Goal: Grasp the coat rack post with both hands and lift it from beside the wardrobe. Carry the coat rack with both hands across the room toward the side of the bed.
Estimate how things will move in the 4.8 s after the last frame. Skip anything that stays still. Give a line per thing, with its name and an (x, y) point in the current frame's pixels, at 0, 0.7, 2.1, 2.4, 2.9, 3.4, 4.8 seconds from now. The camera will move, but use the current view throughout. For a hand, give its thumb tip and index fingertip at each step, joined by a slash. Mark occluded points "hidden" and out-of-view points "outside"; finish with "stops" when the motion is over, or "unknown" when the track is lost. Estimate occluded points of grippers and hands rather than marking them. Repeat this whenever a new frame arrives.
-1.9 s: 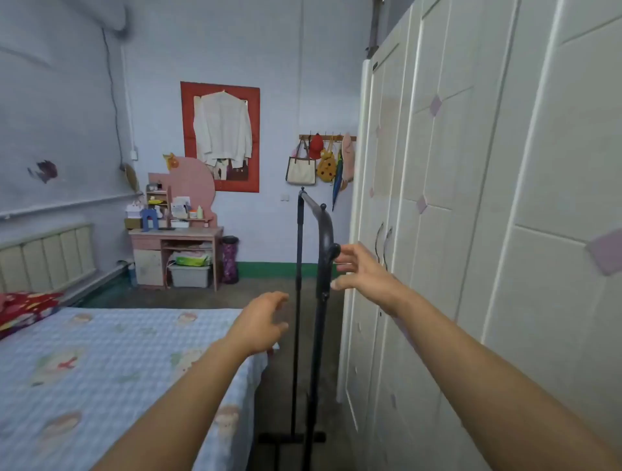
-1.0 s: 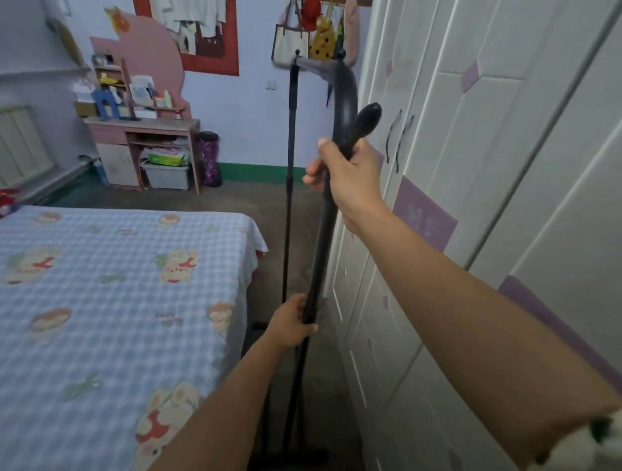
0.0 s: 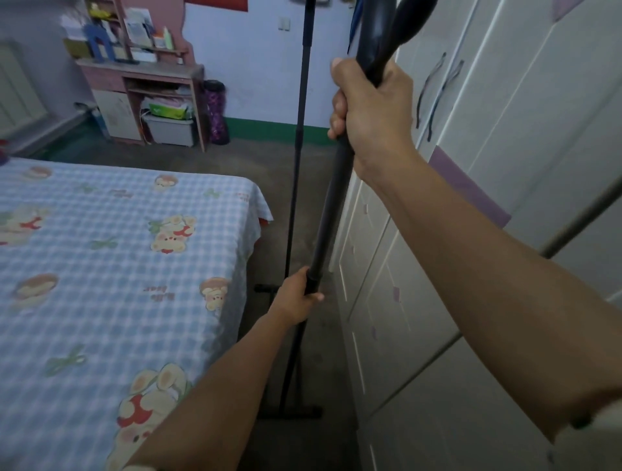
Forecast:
black metal coat rack: (320, 250) (318, 203) (319, 131) (315, 118) (310, 104) (309, 93) (278, 71)
left hand: (321, 295)/(319, 282) (320, 246)/(319, 235) (320, 162)/(320, 155) (316, 149)/(315, 143) (311, 132)/(310, 127) (310, 119)/(308, 115) (282, 93)/(280, 89)
right hand: (336, 71)/(344, 79) (329, 49)/(335, 53) (324, 28)/(327, 31) (317, 22)/(320, 25) (312, 18)/(314, 19) (311, 16)/(314, 16) (274, 4)/(279, 5)

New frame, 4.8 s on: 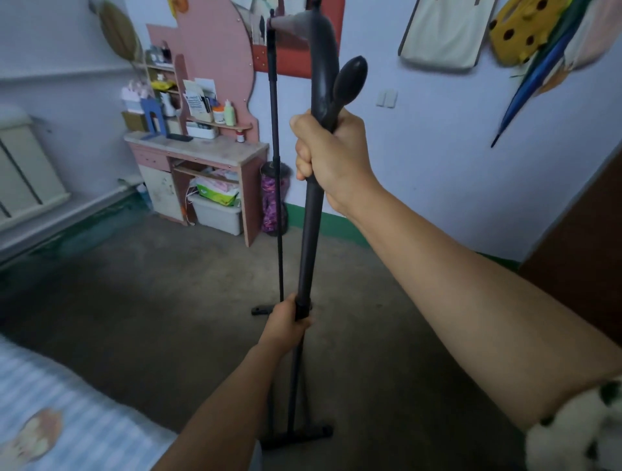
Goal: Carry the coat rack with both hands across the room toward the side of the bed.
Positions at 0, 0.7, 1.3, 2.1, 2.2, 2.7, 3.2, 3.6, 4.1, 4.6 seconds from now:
black metal coat rack: (305, 277) (299, 221) (303, 201) (302, 171) (301, 167) (293, 150) (266, 140) (239, 134) (206, 126) (172, 120)
left hand: (311, 320)/(309, 307) (301, 265)/(297, 253) (303, 244)/(298, 238) (301, 213)/(298, 205) (299, 210)/(297, 201) (291, 190)/(287, 185) (267, 180)/(263, 174) (243, 174)/(238, 169) (212, 166)/(207, 163) (182, 160)/(176, 155)
right hand: (294, 128)/(307, 136) (283, 99)/(292, 104) (290, 93)/(294, 93) (290, 79)/(293, 77) (286, 76)/(291, 76) (277, 70)/(288, 72) (247, 64)/(256, 66) (216, 60)/(227, 62) (178, 54)/(188, 56) (137, 50)/(149, 51)

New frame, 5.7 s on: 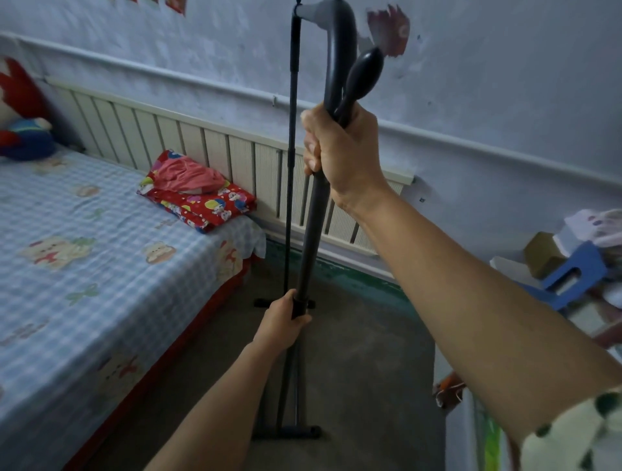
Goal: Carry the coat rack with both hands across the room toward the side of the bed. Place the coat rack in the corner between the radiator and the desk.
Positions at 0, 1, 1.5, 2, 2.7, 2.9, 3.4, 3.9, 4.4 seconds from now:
black metal coat rack: (305, 270) (330, 226) (349, 224) (376, 216) (415, 209) (423, 209) (441, 204) (444, 205) (436, 216)
left hand: (310, 317)/(307, 305) (332, 274)/(325, 266) (348, 271)/(341, 262) (371, 264)/(362, 255) (404, 254)/(396, 244) (411, 253)/(402, 243) (425, 248)/(421, 236) (432, 246)/(428, 235) (427, 249)/(428, 236)
right hand: (303, 119)/(311, 128) (336, 96)/(348, 107) (363, 96)/(374, 110) (393, 98)/(406, 109) (441, 101)/(458, 108) (452, 102)/(468, 107) (474, 99)/(488, 105) (479, 130)/(481, 127) (460, 162)/(462, 159)

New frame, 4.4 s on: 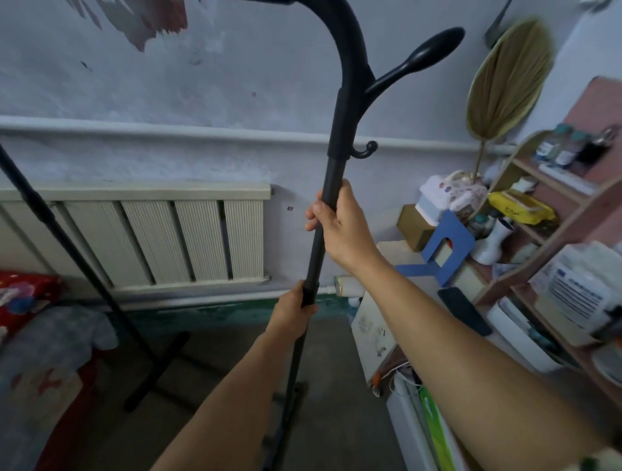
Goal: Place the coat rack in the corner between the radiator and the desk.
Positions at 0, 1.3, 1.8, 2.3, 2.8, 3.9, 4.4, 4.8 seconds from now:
black metal coat rack: (313, 272) (340, 216) (344, 206) (345, 196) (343, 191) (343, 190) (341, 194) (341, 194)
left hand: (317, 306)/(312, 285) (342, 240)/(338, 230) (346, 228)/(341, 219) (347, 219)/(341, 210) (344, 212)/(339, 202) (347, 205)/(338, 198) (330, 194)/(321, 187) (204, 207)/(205, 205)
right hand: (318, 199)/(320, 197) (350, 149)/(349, 147) (354, 140)/(353, 139) (354, 134)/(355, 132) (352, 128)/(353, 126) (351, 130)/(353, 117) (348, 134)/(349, 134) (190, 160)/(191, 162)

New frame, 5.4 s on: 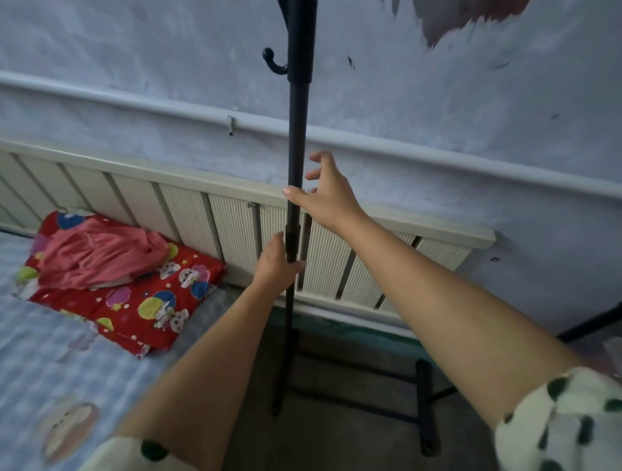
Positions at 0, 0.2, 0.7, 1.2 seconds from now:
black metal coat rack: (294, 233) (295, 228) (298, 224) (298, 220)
left hand: (305, 261)/(283, 233) (302, 246)/(294, 232) (301, 242)/(295, 232) (302, 237)/(289, 217)
right hand: (284, 186)/(309, 156) (275, 177)/(293, 158) (282, 175)/(295, 159) (280, 175)/(294, 163)

